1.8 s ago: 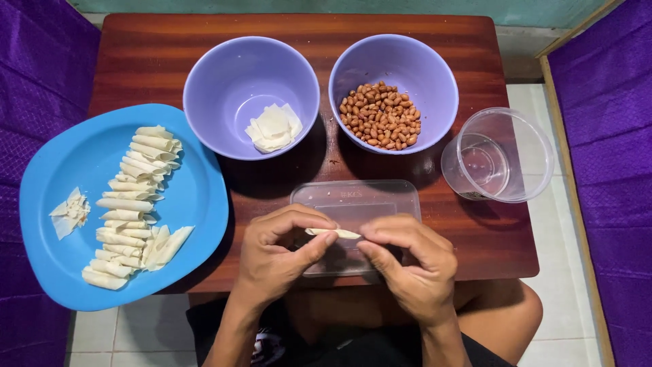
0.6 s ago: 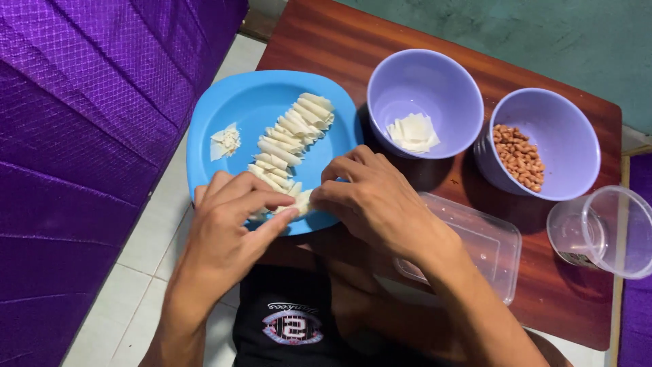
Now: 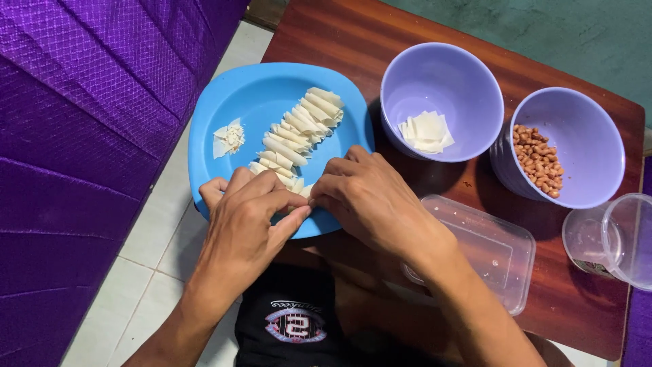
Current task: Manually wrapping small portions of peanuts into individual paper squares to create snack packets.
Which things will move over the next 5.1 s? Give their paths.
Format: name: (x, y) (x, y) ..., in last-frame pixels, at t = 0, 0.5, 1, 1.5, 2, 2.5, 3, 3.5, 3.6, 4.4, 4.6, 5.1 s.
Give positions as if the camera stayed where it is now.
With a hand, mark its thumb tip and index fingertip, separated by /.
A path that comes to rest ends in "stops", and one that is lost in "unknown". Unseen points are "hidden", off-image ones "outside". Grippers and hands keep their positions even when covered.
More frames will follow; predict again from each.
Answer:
rolled white paper packet: (307, 194) (311, 203) (315, 212) stops
purple bowl of peanuts: (564, 148) (564, 148) (564, 148) (564, 148) (540, 173) (540, 175) (537, 177) (554, 190) (550, 214) (484, 252) (480, 255) (474, 253)
left hand: (308, 213)/(305, 208) (392, 236)/(393, 228) (477, 265)/(482, 253) (546, 246)/(571, 234) (529, 195)/(545, 180) (513, 203)/(519, 200) (530, 200)/(546, 184) (534, 224)/(507, 169) (525, 227)/(492, 162) (451, 256)/(455, 209) (449, 259)/(454, 211) (449, 258)/(445, 211)
right hand: (325, 200)/(320, 201) (454, 243)/(452, 223) (512, 268)/(513, 249) (577, 236)/(604, 212) (543, 245)/(545, 246) (555, 246)/(554, 241) (550, 247)/(552, 245) (562, 277)/(583, 267) (574, 311)/(597, 300) (462, 264)/(455, 250) (474, 262)/(479, 256) (502, 281)/(495, 262)

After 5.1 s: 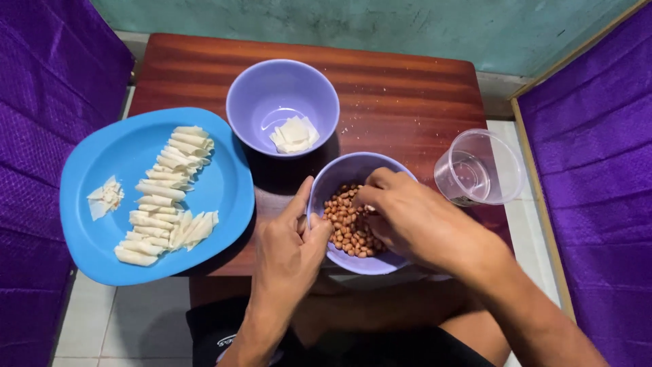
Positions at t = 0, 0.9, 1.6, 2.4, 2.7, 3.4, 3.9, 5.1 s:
purple bowl of peanuts: (367, 213) (370, 213) (372, 209) (367, 210) (368, 209) (365, 207) (379, 152) (400, 118)
left hand: (319, 223)/(309, 185) (386, 209)/(390, 191) (338, 194)/(322, 157) (315, 204)/(325, 179) (317, 208)/(326, 181) (312, 207)/(321, 174) (330, 158)/(328, 131) (311, 171)/(310, 150)
right hand: (378, 226)/(367, 212) (422, 207)/(420, 175) (427, 202)/(431, 173) (392, 205)/(380, 183) (340, 236)/(330, 202) (416, 189)/(418, 180) (415, 214)/(411, 195) (382, 212)/(384, 195)

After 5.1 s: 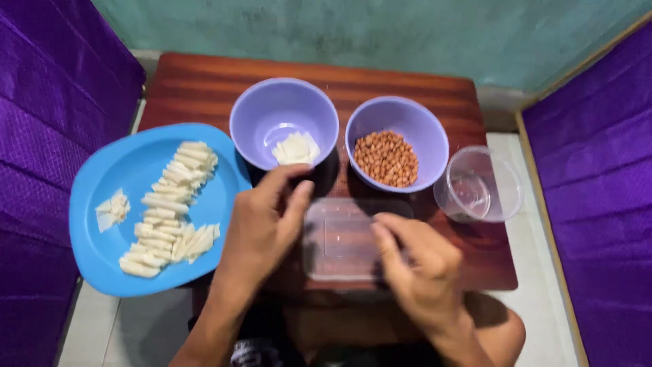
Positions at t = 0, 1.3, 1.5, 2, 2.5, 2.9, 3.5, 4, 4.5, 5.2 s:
white paper square: hidden hidden hidden hidden (327, 167) (366, 207) (358, 225) (362, 230) (366, 233) (367, 226)
left hand: (308, 193)/(308, 171) (291, 138)/(299, 136) (283, 145)/(296, 144) (294, 156)/(290, 151) (317, 166)/(319, 162) (366, 225)/(373, 192) (359, 207)/(350, 224) (362, 213)/(345, 231) (366, 221)/(343, 241) (365, 226)/(364, 225)
right hand: (378, 235)/(381, 219) (310, 182)/(306, 171) (311, 186)/(309, 178) (310, 183)/(307, 176) (360, 176)/(360, 146) (374, 207)/(370, 204) (366, 220)/(364, 218) (373, 218)/(367, 216) (372, 219)/(367, 218) (376, 220)/(373, 216)

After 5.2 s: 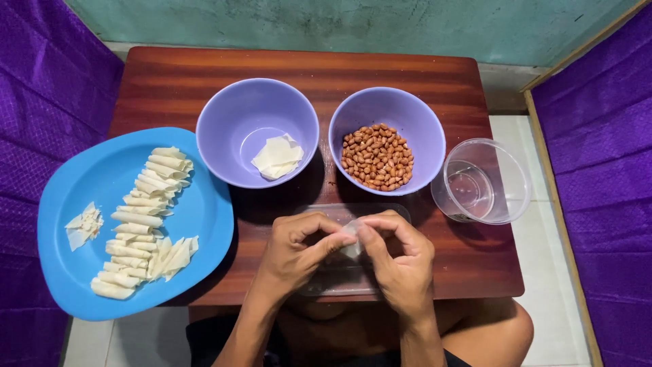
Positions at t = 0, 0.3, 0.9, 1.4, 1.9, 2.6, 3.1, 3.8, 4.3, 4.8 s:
white paper square: (351, 240) (353, 240) (355, 234) (355, 227) (355, 238) (343, 249) (345, 247) (351, 249) (334, 261) (356, 229)
left hand: (349, 240)/(349, 239) (350, 240)/(355, 232) (350, 233)/(351, 233) (347, 226)/(333, 245) (352, 236)/(330, 254) (340, 223)/(328, 244) (342, 225)/(327, 246) (348, 232)/(331, 247) (336, 227)/(311, 254) (329, 228)/(353, 250)
right hand: (360, 233)/(358, 228) (361, 230)/(358, 229) (361, 231)/(360, 232) (364, 225)/(366, 242) (359, 231)/(355, 235) (346, 241)/(346, 247) (349, 238)/(348, 244) (359, 231)/(354, 229) (342, 252)/(336, 246) (363, 238)/(364, 225)

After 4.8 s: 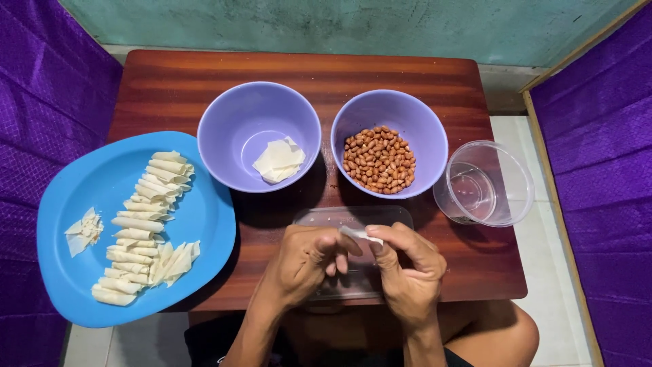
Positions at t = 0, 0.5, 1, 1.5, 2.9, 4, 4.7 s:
white paper square: (361, 236) (350, 243) (351, 237) (354, 233) (354, 238) (354, 231) (349, 244)
left hand: (334, 236)/(358, 257) (347, 238)/(352, 231) (345, 232)/(355, 226) (352, 240)/(351, 237) (341, 241)/(357, 211) (332, 222)/(346, 198) (348, 241)/(354, 234)
right hand: (367, 245)/(369, 232) (358, 248)/(371, 216) (362, 238)/(372, 208) (364, 241)/(373, 217) (365, 249)/(363, 251) (374, 250)/(378, 212) (360, 243)/(373, 206)

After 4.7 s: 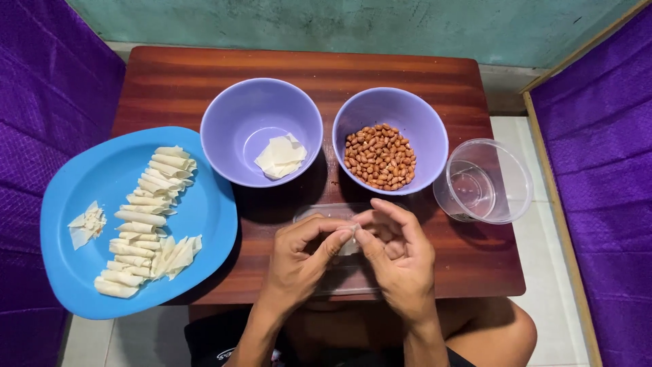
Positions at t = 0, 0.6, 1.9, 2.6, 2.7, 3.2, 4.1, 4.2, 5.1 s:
purple bowl of peanuts: (390, 142) (390, 142) (376, 142) (382, 144) (384, 145) (383, 146) (392, 155) (392, 154) (387, 152)
left hand: (348, 237)/(355, 231) (333, 233)/(343, 227) (361, 203)/(374, 189) (358, 200)/(372, 191) (357, 202)/(372, 192) (355, 201)/(369, 193) (355, 206)/(371, 202) (357, 207)/(370, 203) (351, 198)/(369, 188)
right hand: (360, 240)/(374, 203) (367, 246)/(373, 223) (394, 173)/(386, 176) (372, 165)/(375, 162) (372, 165)/(375, 164) (368, 154)/(377, 160) (369, 139)/(376, 146) (365, 138)/(373, 146) (377, 165)/(385, 164)

